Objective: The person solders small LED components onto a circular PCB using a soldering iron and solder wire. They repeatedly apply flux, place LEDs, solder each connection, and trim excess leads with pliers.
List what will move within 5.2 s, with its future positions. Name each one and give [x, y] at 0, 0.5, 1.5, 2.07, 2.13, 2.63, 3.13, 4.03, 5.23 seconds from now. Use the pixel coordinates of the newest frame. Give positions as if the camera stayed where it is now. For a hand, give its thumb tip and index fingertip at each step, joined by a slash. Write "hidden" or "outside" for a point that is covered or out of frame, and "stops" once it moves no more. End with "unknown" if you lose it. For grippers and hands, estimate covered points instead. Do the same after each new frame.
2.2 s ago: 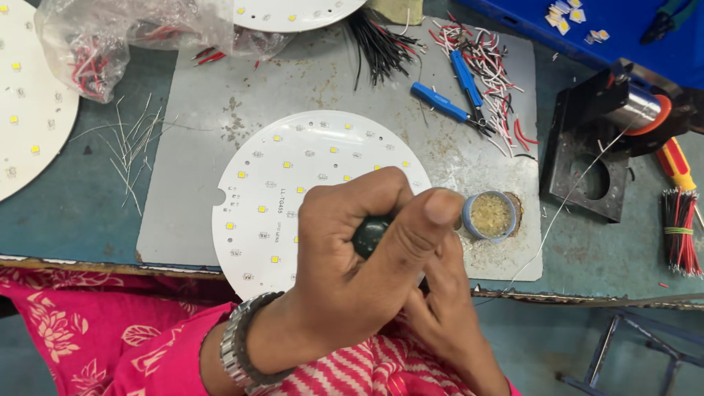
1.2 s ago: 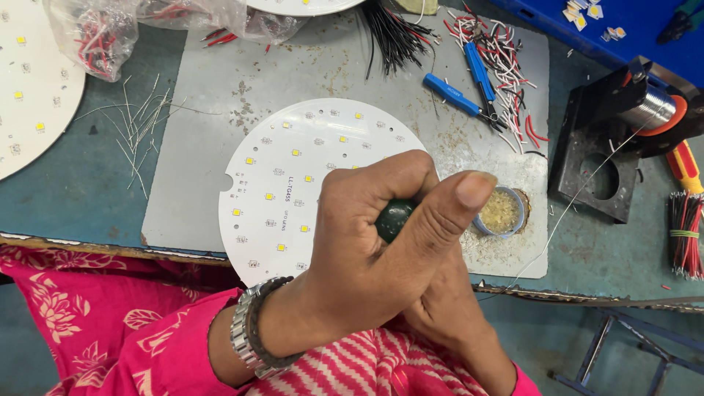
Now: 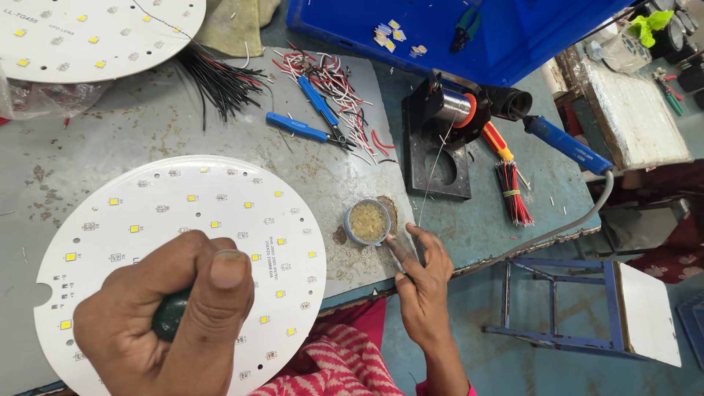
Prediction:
green-handled screwdriver: [173, 315] [162, 317] [165, 302] [199, 292] [198, 294] [197, 296] [199, 292] [216, 292] [221, 289]
blue soldering iron: [548, 134] [548, 134] [547, 132] [454, 154] [415, 141] [364, 102] [359, 144] [338, 359] [357, 337]
left hand: [240, 253]/[236, 304] [222, 245]/[223, 319] [227, 237]/[215, 304] [262, 240]/[234, 309] [263, 240]/[235, 309] [262, 237]/[238, 308] [262, 238]/[245, 304] [272, 239]/[253, 302] [278, 236]/[255, 300]
right hand: [400, 280]/[391, 240] [454, 284]/[439, 251] [557, 104]/[576, 108] [487, 137]/[480, 143] [460, 117]/[456, 124] [409, 74]/[404, 89] unknown

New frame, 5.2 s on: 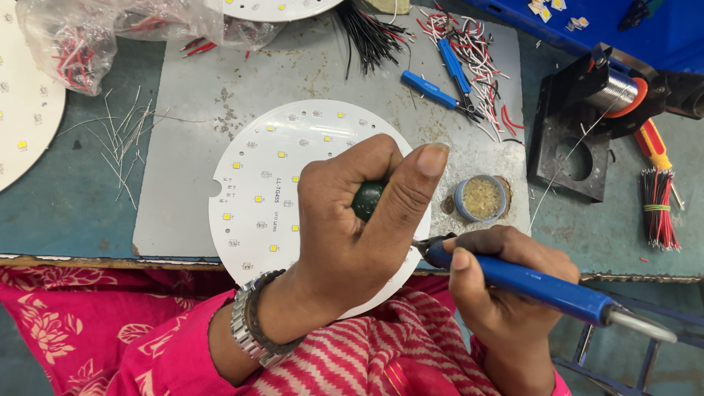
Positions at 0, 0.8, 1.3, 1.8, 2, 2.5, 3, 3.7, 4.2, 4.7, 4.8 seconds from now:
green-handled screwdriver: [368, 200] [356, 195] [155, 244] [118, 269] [108, 275] [90, 287] [111, 311] [136, 339] [144, 340] [143, 334] [142, 333]
blue soldering iron: [486, 271] [523, 273] outside outside stops
blue-handled cutting pliers: [447, 85] [447, 85] [447, 85] [447, 85] [447, 85] [459, 65] [480, 197] [413, 233] [412, 239] stops
left hand: [435, 159]/[388, 220] [414, 151]/[376, 213] [144, 249]/[157, 230] [165, 332]/[143, 310] [173, 359]/[139, 334] [112, 386]/[107, 366] [174, 374]/[188, 365] [203, 380]/[216, 366] [210, 370]/[211, 355] [211, 346]/[202, 345] [211, 346]/[202, 345]
right hand: [460, 246]/[462, 248] [506, 249]/[503, 253] outside outside/[700, 123] [485, 119]/[503, 82] [456, 88]/[473, 48] [666, 246]/[564, 144] [537, 362]/[516, 200] [532, 348]/[514, 211] [526, 335]/[507, 220] [524, 331]/[506, 221]

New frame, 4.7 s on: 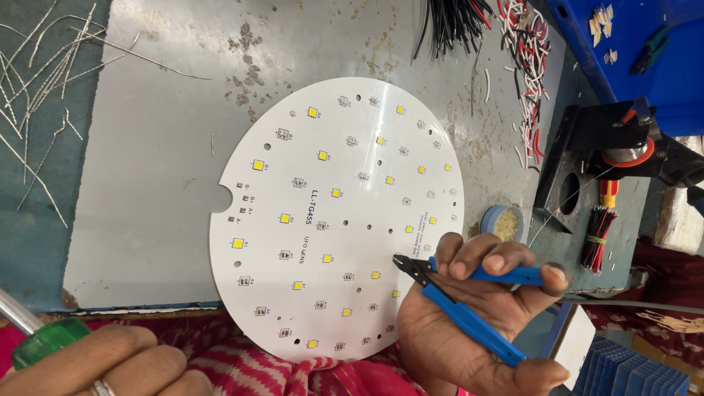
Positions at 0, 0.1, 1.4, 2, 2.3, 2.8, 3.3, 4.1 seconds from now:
green-handled screwdriver: [48, 341] [49, 341] [54, 339] [19, 321] [66, 316] [37, 326] [60, 228] [67, 17]
blue-handled cutting pliers: [468, 293] [467, 293] [469, 297] [562, 329] [437, 316] [480, 302] [427, 328] [552, 267]
left hand: [158, 348]/[142, 345] [158, 349]/[143, 347] [186, 354]/[169, 351] [238, 383]/[171, 386] [254, 335]/[246, 286] [243, 331]/[219, 294] [223, 310]/[214, 279] [155, 162]/[167, 154]
right hand: outside/[547, 278] outside/[546, 278] [559, 371]/[520, 297] [583, 370]/[569, 275] [425, 321]/[407, 240] [433, 297]/[427, 233] [415, 327]/[408, 256] [516, 269]/[504, 216]

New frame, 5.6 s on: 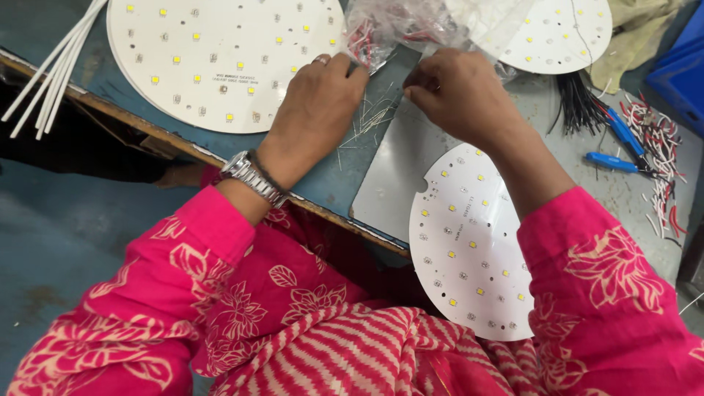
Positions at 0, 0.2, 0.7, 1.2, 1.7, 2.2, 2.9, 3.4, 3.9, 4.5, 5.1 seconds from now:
green-handled screwdriver: hidden hidden [353, 85] [328, 106] stops
short piece of solder wire: hidden hidden [372, 79] [424, 175] [492, 302] [479, 340] [484, 335] [469, 340] [480, 345] [467, 342] [488, 349]
left hand: [346, 92]/[354, 87] [350, 87]/[356, 84] [345, 81]/[357, 72] [416, 192]/[426, 155] [473, 301]/[474, 292] [474, 344]/[477, 333] [462, 330]/[465, 321] [452, 339]/[470, 333] [453, 341]/[465, 329] [450, 345]/[465, 338] [451, 345]/[466, 337]
right hand: [412, 89]/[418, 83] [405, 86]/[404, 80] [404, 93]/[405, 93] [459, 195]/[474, 182] [502, 318]/[512, 300] [476, 345]/[490, 339] [494, 349]/[520, 327] [467, 348]/[495, 343] [492, 359]/[523, 346] [465, 354]/[496, 343] [487, 368]/[511, 346]

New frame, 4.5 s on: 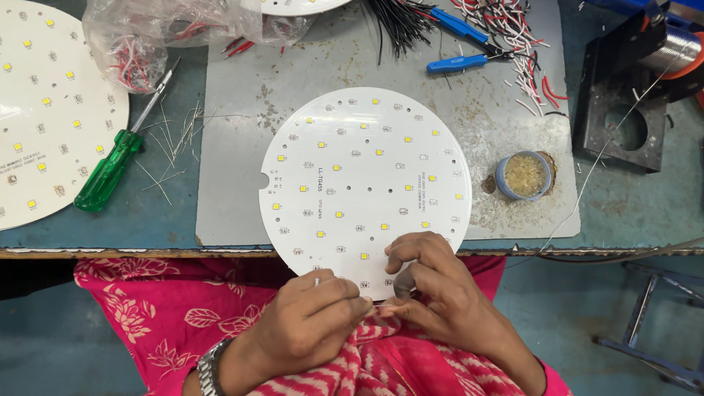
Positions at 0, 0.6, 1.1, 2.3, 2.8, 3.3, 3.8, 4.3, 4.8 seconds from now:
small blue flux cup: [524, 175] [524, 175] [524, 175] [509, 179] [479, 226] [464, 231] [455, 237] [452, 232] [468, 226]
short piece of solder wire: [376, 305] [393, 304] [382, 301] [371, 242] [455, 221] [462, 245] [462, 247] [474, 260] [454, 259]
left hand: [360, 315]/[365, 305] [359, 315]/[364, 303] [356, 309]/[352, 303] [343, 251]/[339, 249] [431, 248]/[427, 245] [449, 273]/[453, 260] [459, 275]/[454, 268] [471, 279]/[461, 272] [443, 294]/[435, 282]
right hand: [382, 315]/[405, 293] [408, 319]/[421, 290] [436, 280]/[446, 277] [472, 214]/[558, 158] [440, 249]/[552, 224] [435, 254]/[540, 246] [429, 258]/[537, 257] [422, 264]/[535, 258] [438, 246]/[565, 236]

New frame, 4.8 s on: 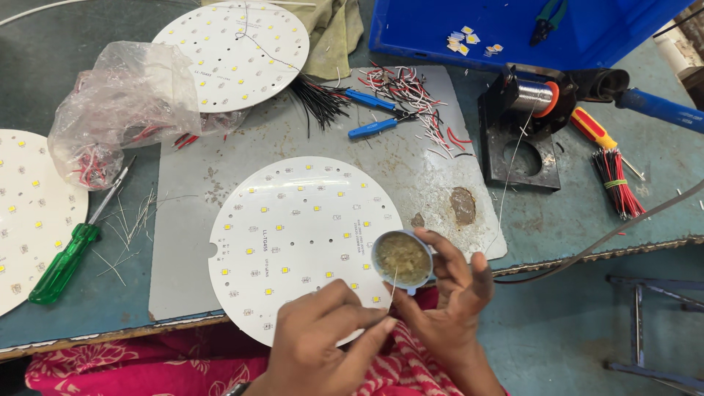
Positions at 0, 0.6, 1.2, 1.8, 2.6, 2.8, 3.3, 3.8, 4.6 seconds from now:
blue soldering iron: [644, 102] [644, 102] hidden hidden hidden hidden [615, 89] [591, 141] [438, 95]
small blue flux cup: [401, 259] [393, 281] [452, 218] [453, 208] stops
short piece of solder wire: [393, 290] [358, 276] [280, 252] [252, 259] [270, 270] [272, 274] [230, 271] [248, 253] [205, 275]
left hand: [388, 326]/[378, 316] [328, 276]/[329, 287] [254, 269]/[258, 272] [231, 275]/[231, 268] [242, 294]/[240, 289] [243, 297]/[242, 291] [203, 297]/[199, 294] [222, 269]/[218, 269] [188, 282]/[180, 291]
right hand: [389, 283]/[477, 252] [390, 305]/[478, 261] [447, 244]/[522, 189] [387, 311]/[391, 276] [579, 228]/[574, 225] [661, 189]/[645, 178] [671, 88]/[654, 113] [661, 158]/[637, 172] [503, 55]/[498, 83]

